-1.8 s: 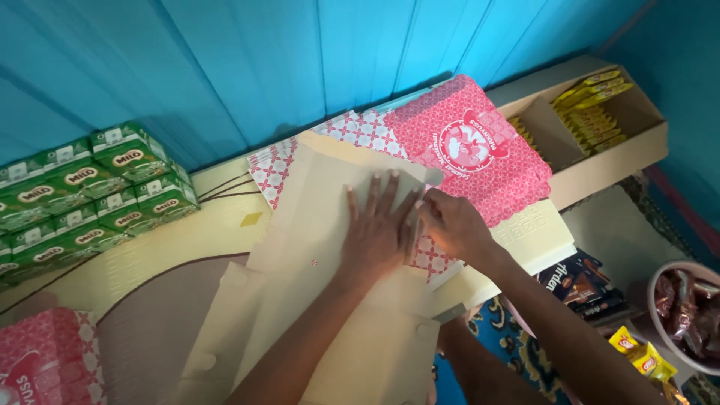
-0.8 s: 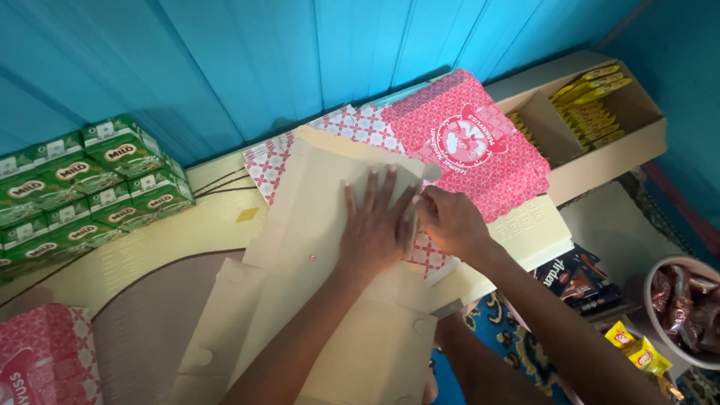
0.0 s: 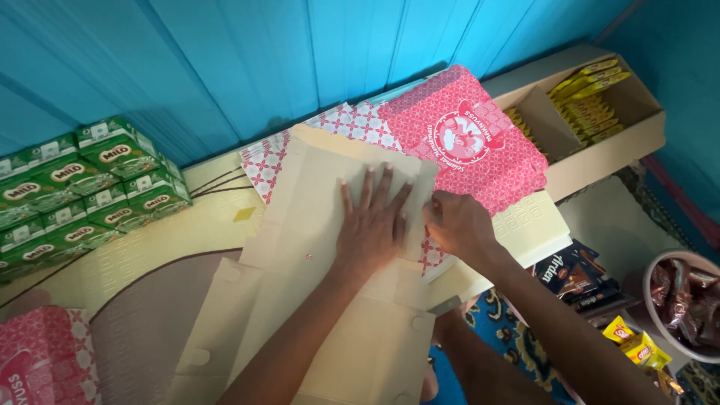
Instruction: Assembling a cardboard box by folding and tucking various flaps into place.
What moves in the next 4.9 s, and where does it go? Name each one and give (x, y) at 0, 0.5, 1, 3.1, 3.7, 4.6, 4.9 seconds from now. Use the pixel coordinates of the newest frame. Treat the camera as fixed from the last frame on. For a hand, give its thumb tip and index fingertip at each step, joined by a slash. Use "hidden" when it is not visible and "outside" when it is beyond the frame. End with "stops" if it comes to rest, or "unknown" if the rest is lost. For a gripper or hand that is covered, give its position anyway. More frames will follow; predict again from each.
flat unfolded cardboard box: (316, 286) (316, 285) (315, 284) (300, 283) (279, 290) stops
right hand: (435, 211)/(435, 206) (429, 211)/(431, 206) (429, 212)/(430, 209) (414, 257)/(412, 248) (420, 279)/(414, 265) (432, 254)/(417, 246) (426, 251)/(419, 246)

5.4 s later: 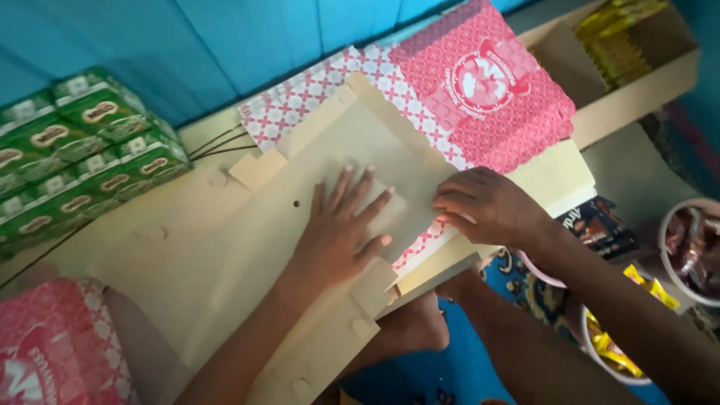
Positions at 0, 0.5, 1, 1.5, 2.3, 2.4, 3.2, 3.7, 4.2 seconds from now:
left hand: (386, 240)/(392, 195) (386, 241)/(392, 196) (383, 240)/(392, 193) (385, 240)/(391, 192) (386, 240)/(392, 192) (386, 240)/(391, 192) (387, 240)/(391, 195) (421, 212)/(434, 187) (421, 207)/(437, 181)
right hand: (439, 212)/(437, 203) (429, 211)/(428, 206) (403, 225)/(401, 224) (395, 237)/(394, 231) (430, 229)/(424, 221) (427, 224)/(423, 218) (435, 215)/(431, 205) (456, 210)/(450, 204) (452, 202)/(449, 200)

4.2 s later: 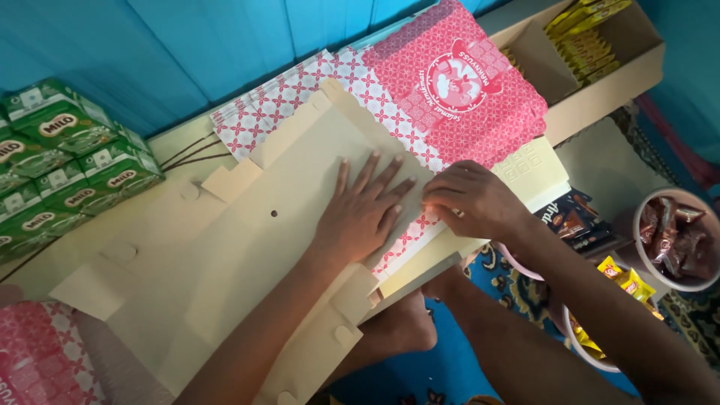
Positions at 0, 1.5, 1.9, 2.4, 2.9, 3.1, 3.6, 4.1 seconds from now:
right hand: (428, 203)/(425, 202) (420, 200)/(418, 199) (421, 200)/(417, 202) (415, 205)/(416, 200) (409, 208)/(408, 203) (408, 217)/(409, 209) (402, 227)/(403, 218) (395, 236)/(394, 228)

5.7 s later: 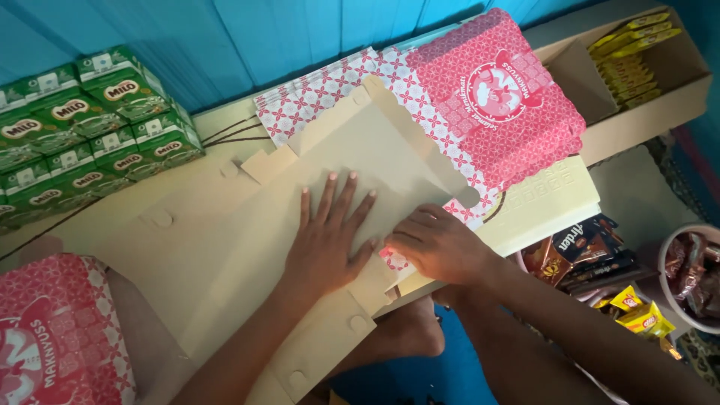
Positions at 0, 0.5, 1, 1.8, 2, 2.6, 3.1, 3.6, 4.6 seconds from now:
right hand: (391, 247)/(391, 243) (429, 223)/(430, 219) (437, 215)/(440, 213) (442, 203)/(446, 200) (449, 204)/(452, 202) (451, 205)/(454, 204) (448, 215)/(452, 215) (444, 215)/(449, 213) (437, 221)/(441, 214)

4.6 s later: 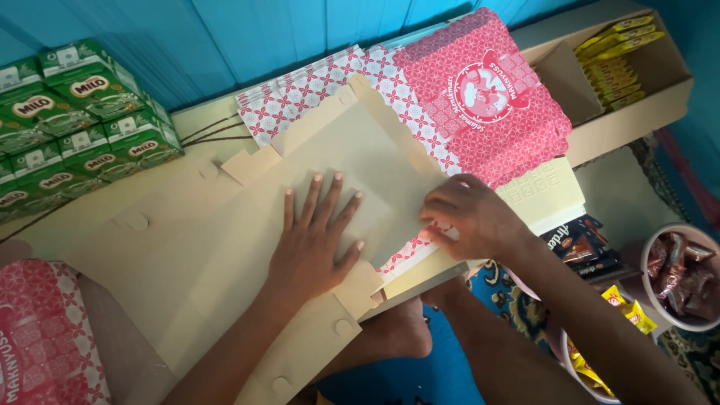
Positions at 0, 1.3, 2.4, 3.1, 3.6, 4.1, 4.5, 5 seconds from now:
flat unfolded cardboard box: (271, 241) (270, 241) (276, 252) (323, 259) (325, 238) (319, 242) (315, 252) (305, 250)
left hand: (359, 245)/(361, 196) (360, 246)/(362, 196) (369, 243)/(364, 197) (399, 206)/(374, 164) (409, 178)/(417, 145) (407, 180)/(421, 143) (413, 188)/(424, 153) (408, 188)/(421, 152)
right hand: (423, 226)/(427, 218) (396, 233)/(402, 228) (419, 318)/(415, 308) (433, 173)/(451, 186) (428, 184)/(447, 191) (430, 182)/(447, 192) (419, 181)/(433, 200) (419, 183)/(432, 203)

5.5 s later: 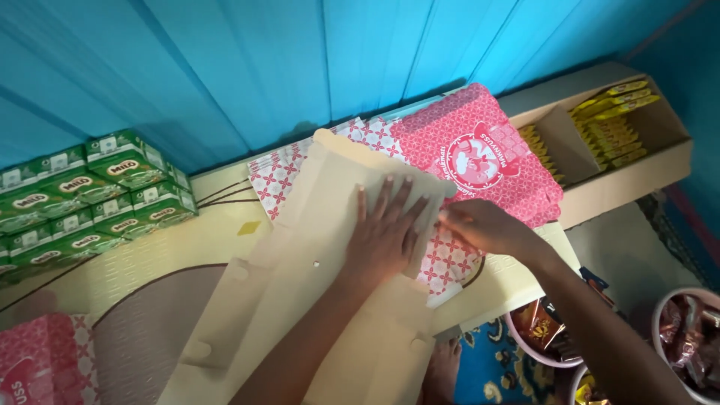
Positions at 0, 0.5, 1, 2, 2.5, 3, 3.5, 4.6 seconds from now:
right hand: (442, 217)/(447, 239) (421, 198)/(432, 214) (450, 226)/(458, 242) (419, 244)/(429, 258) (417, 263)/(434, 272) (422, 263)/(435, 273) (420, 274)/(434, 282) (429, 235)/(438, 247)

